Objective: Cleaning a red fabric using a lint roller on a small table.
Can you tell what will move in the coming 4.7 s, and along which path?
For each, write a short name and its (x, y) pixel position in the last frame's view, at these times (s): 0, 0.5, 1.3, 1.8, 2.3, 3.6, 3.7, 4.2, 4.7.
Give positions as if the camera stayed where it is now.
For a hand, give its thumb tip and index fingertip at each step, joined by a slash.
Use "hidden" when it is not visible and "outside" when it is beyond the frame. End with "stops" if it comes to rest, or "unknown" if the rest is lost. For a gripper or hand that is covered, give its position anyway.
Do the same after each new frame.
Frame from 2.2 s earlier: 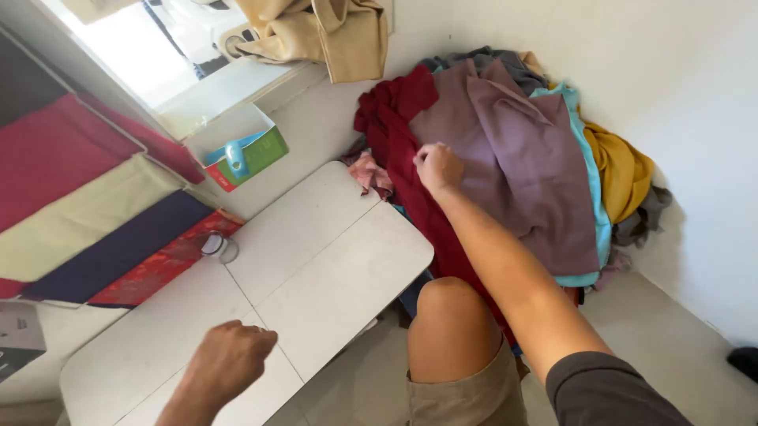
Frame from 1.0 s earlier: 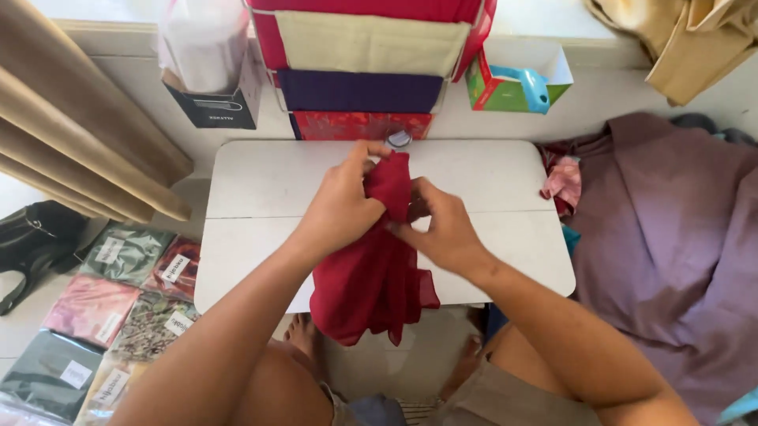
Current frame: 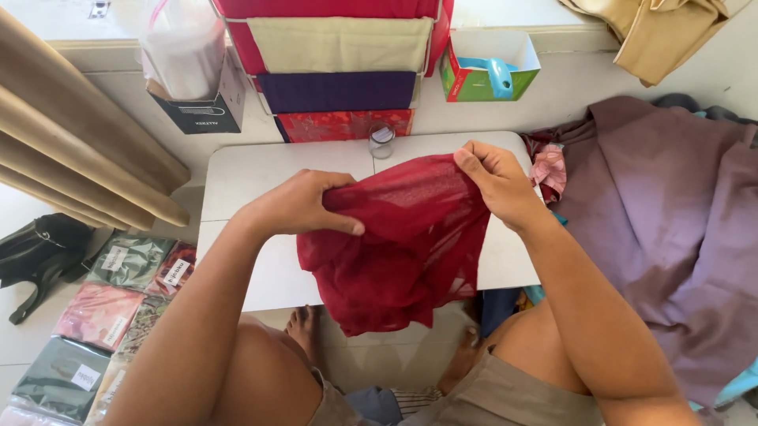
sheer red fabric: (397, 243) (399, 230) (357, 193) (367, 258) (362, 243) (335, 233) (332, 224) (313, 222) (340, 246)
left hand: (354, 232)/(359, 201) (351, 169)/(364, 159) (125, 119)/(152, 117) (408, 216)/(410, 175) (353, 158)/(349, 150) (282, 128)/(266, 97) (260, 117)/(245, 91) (80, 91)/(42, 79) (254, 234)/(269, 204)
right hand: (462, 150)/(454, 174) (469, 167)/(477, 160) (494, 153)/(492, 140) (418, 219)/(421, 209) (415, 197)/(414, 182) (404, 210)/(389, 211) (406, 198)/(396, 200) (455, 232)/(455, 237) (471, 249)/(462, 229)

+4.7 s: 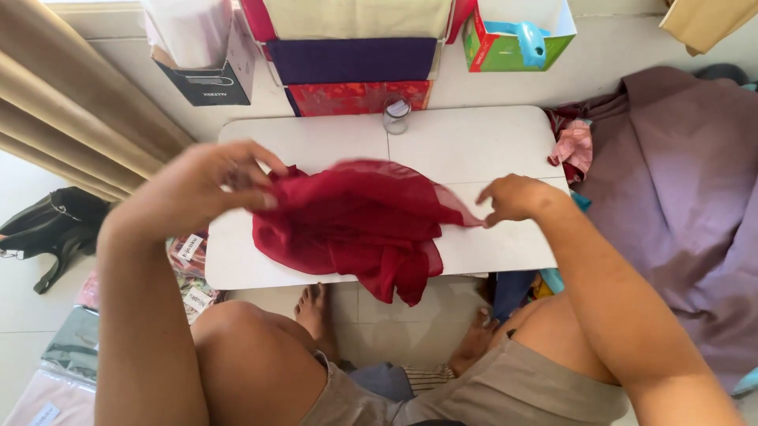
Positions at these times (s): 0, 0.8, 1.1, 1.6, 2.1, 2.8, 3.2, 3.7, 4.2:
sheer red fabric: (355, 222) (363, 234) (360, 231) (347, 218) (340, 209) (336, 198) (332, 183) (335, 181) (339, 181)
left hand: (268, 209)/(282, 178) (341, 191)/(347, 154) (335, 168)/(346, 152) (286, 118)/(298, 112) (175, 85)/(178, 75) (49, 93)/(56, 87) (39, 120)/(67, 109) (70, 117)/(76, 111) (81, 113)/(70, 112)
right hand: (491, 227)/(482, 205) (375, 207)/(385, 199) (378, 206)/(391, 200) (376, 221)/(371, 202) (415, 210)/(405, 209) (458, 203)/(464, 192) (484, 163)/(493, 147) (525, 107)/(525, 96) (536, 111)/(538, 106)

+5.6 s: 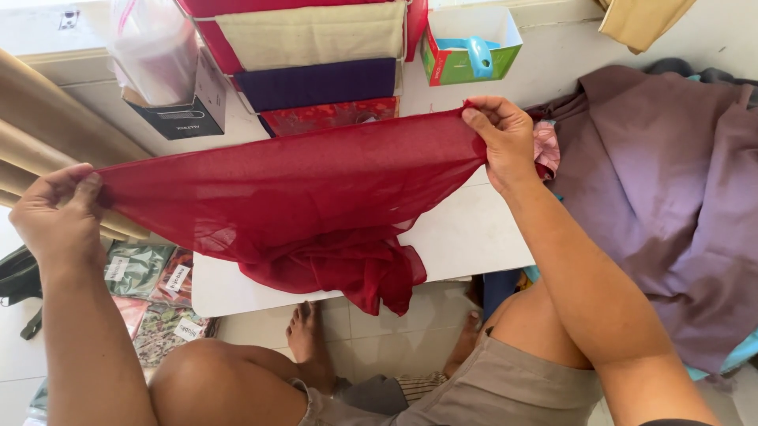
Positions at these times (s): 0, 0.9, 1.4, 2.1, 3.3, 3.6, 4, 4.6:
sheer red fabric: (326, 201) (345, 252) (342, 249) (311, 229) (286, 233) (280, 228) (281, 223) (287, 221)
left hand: (91, 176)/(89, 172) (367, 201)/(335, 137) (356, 168)/(357, 159) (238, 126)/(249, 131) (192, 126)/(192, 111) (118, 118)/(121, 108) (53, 113)/(66, 115) outside
right hand: (468, 116)/(470, 102) (373, 178)/(367, 171) (357, 200)/(366, 146) (363, 226)/(360, 209) (348, 232)/(356, 241) (356, 226)/(382, 230) (387, 225)/(382, 219) (415, 226)/(428, 224)

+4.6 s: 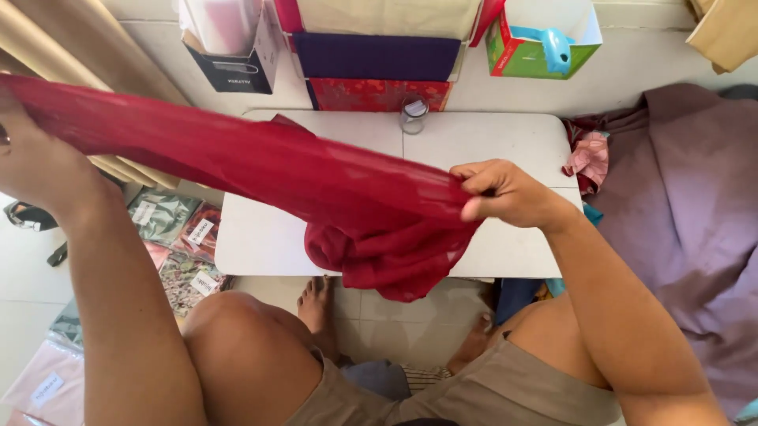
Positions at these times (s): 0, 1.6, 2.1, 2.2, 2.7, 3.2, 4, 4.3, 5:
sheer red fabric: (332, 189) (321, 168) (335, 202) (334, 202) (356, 205) (377, 219) (382, 208) (380, 207) (366, 179)
right hand: (460, 213)/(472, 213) (532, 148)/(522, 148) (514, 175)/(503, 176) (519, 166)/(512, 167) (481, 170)/(468, 176) (462, 182)/(454, 192) (461, 189)/(461, 206) (459, 189)/(464, 207) (456, 188)/(458, 190)

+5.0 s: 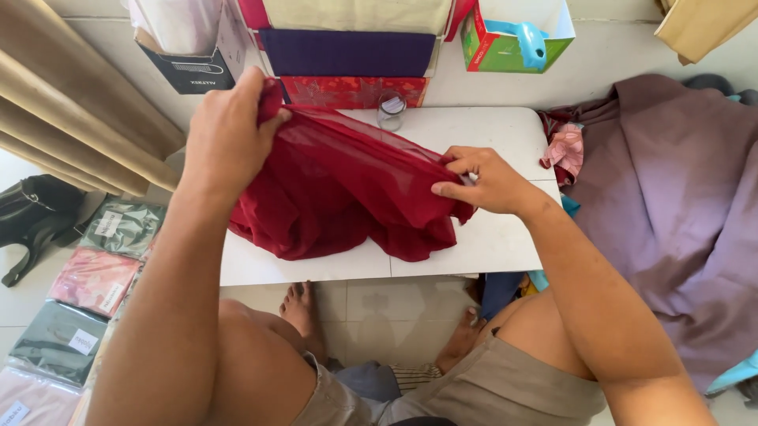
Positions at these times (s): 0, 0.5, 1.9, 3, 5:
sheer red fabric: (343, 183) (338, 181) (350, 215) (358, 227) (356, 198)
left hand: (279, 117)/(259, 96) (242, 127)/(219, 110) (387, 178)/(380, 144) (416, 196)/(409, 169) (3, 147)/(12, 139)
right hand: (437, 190)/(439, 192) (460, 175)/(470, 170) (427, 184)/(421, 176) (428, 195)/(434, 183) (728, 118)/(715, 115)

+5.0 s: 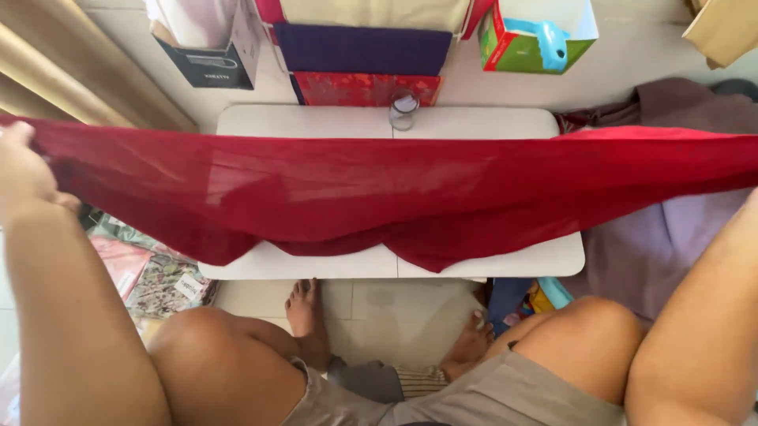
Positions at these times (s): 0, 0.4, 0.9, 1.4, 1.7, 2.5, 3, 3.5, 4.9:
sheer red fabric: (367, 192) (396, 214) (401, 216) (397, 224) (404, 223) (396, 216) (400, 216) (387, 233) (331, 278)
left hand: (31, 137)/(39, 129) (261, 130)/(268, 125) (377, 141)/(375, 152) (406, 184)/(401, 188) (410, 189)/(406, 194) (399, 176)/(396, 176) (386, 210)/(386, 199) (324, 222)/(324, 208) (31, 126)/(18, 114)
right hand: (757, 114)/(744, 111) (576, 123)/(577, 120) (438, 163)/(448, 157) (417, 199)/(422, 198) (422, 189)/(422, 192) (416, 191)/(415, 186) (426, 255)/(428, 238) (423, 230)/(428, 230) (592, 314)/(588, 300)

